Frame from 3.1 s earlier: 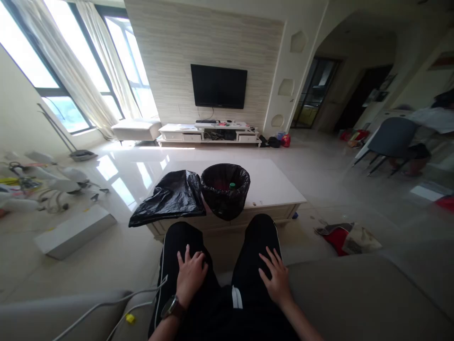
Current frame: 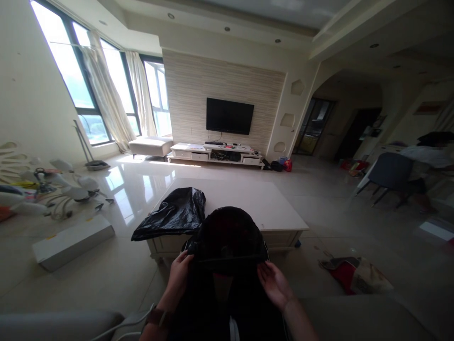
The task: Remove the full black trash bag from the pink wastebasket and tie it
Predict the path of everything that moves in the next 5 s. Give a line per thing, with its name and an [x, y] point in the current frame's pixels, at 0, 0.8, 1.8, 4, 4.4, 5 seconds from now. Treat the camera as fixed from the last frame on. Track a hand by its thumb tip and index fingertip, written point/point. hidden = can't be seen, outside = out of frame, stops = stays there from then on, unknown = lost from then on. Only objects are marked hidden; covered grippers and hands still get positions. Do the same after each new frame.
full black trash bag with red drawstrings: [229, 241] [233, 244] [232, 246] [229, 254] [227, 265] [232, 273]
left hand: [195, 254]/[193, 252] [197, 245]/[201, 246] [198, 249]/[192, 240] unknown
right hand: [264, 263]/[266, 262] [271, 259]/[273, 260] [270, 272]/[271, 276] [259, 277]/[252, 261] [270, 271]/[276, 271] [272, 278]/[275, 262]

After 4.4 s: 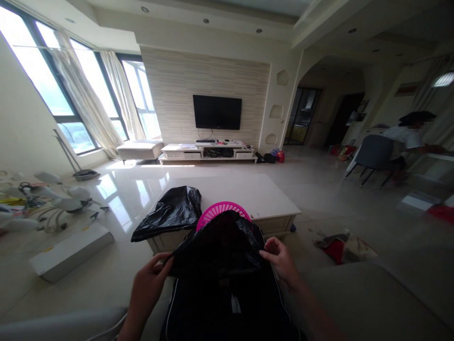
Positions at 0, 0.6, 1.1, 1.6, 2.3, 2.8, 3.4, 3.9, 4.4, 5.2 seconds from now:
full black trash bag with red drawstrings: [222, 248] [229, 256] [230, 261] [235, 261] [231, 257] [219, 255] [215, 273] [210, 272] [209, 272] [207, 273]
left hand: [176, 258]/[172, 256] [191, 266]/[189, 248] [188, 257]/[188, 259] [209, 252]/[212, 252] [212, 292]/[220, 272] [198, 294]/[207, 277] [222, 322]/[214, 316] [239, 293]/[237, 296] [240, 290]/[239, 291] [240, 286]/[237, 288]
right hand: [260, 249]/[267, 248] [264, 255]/[267, 243] [273, 256]/[272, 257] [274, 253]/[269, 256] [272, 244]/[274, 241] [274, 250]/[273, 237] [261, 255]/[261, 258] [246, 269]/[249, 269] [241, 287]/[245, 289] [244, 291]/[242, 292]

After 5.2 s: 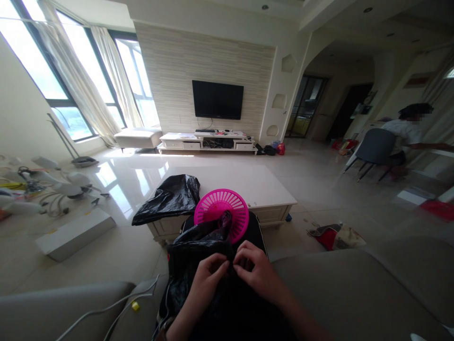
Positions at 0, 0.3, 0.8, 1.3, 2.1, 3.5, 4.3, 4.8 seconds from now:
full black trash bag with red drawstrings: [202, 251] [202, 251] [222, 257] [222, 257] [223, 243] [223, 251] [226, 250] [229, 250]
left hand: [233, 262]/[231, 264] [234, 265]/[232, 263] [191, 252]/[187, 249] [183, 271]/[180, 272] [160, 262]/[163, 270] [177, 265]/[181, 268] [194, 267]/[195, 267] [190, 296]/[198, 289]
right hand: [236, 267]/[235, 267] [236, 268]/[235, 268] [258, 240]/[261, 245] [274, 230]/[277, 234] [280, 241]/[281, 236] [269, 256]/[271, 264] [282, 249]/[282, 258] [260, 256]/[257, 258]

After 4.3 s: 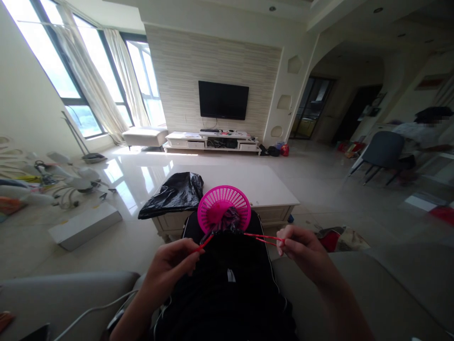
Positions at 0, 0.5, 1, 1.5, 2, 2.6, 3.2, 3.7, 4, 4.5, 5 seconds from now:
full black trash bag with red drawstrings: [228, 240] [231, 240] [230, 239] [230, 237] [231, 237] [226, 234] [229, 233] [231, 236] [232, 241] [228, 241] [226, 228]
left hand: [198, 254]/[199, 254] [195, 277]/[203, 270] [187, 248]/[178, 230] [175, 242]/[161, 237] [176, 239]/[169, 237] [187, 244]/[176, 221] [191, 251]/[183, 251] [185, 265]/[187, 256] [180, 260]/[177, 239] [193, 265]/[189, 280] [214, 275]/[228, 240]
right hand: [282, 240]/[281, 250] [260, 248]/[257, 250] [262, 243]/[264, 208] [268, 241]/[270, 204] [283, 232]/[280, 219] [266, 237]/[277, 202] [262, 240]/[265, 220] [287, 250]/[282, 234] [297, 239]/[288, 248] [300, 264]/[287, 268] [234, 296]/[228, 236]

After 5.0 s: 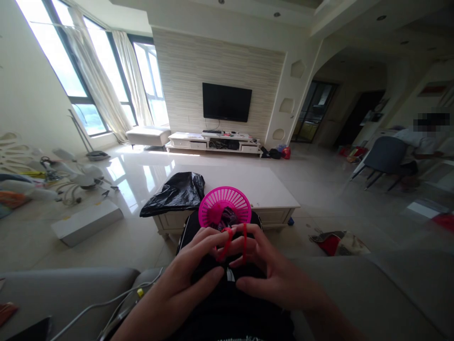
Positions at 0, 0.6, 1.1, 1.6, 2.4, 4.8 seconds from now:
pink plastic wastebasket: [225, 208] [220, 210] [219, 214] [224, 211] [225, 207] [227, 198]
full black trash bag with red drawstrings: [229, 224] [222, 220] [259, 193] [312, 237] [273, 167] [269, 186]
left hand: [217, 269]/[231, 236] [203, 220]/[207, 213] [213, 226]/[206, 224] [212, 226]/[205, 222] [214, 220]/[206, 219] [215, 207]/[208, 211]
right hand: [236, 289]/[231, 232] [246, 206]/[243, 195] [343, 44]/[328, 63] [336, 88]/[329, 95] [317, 105]/[313, 109] [263, 183]/[261, 181]

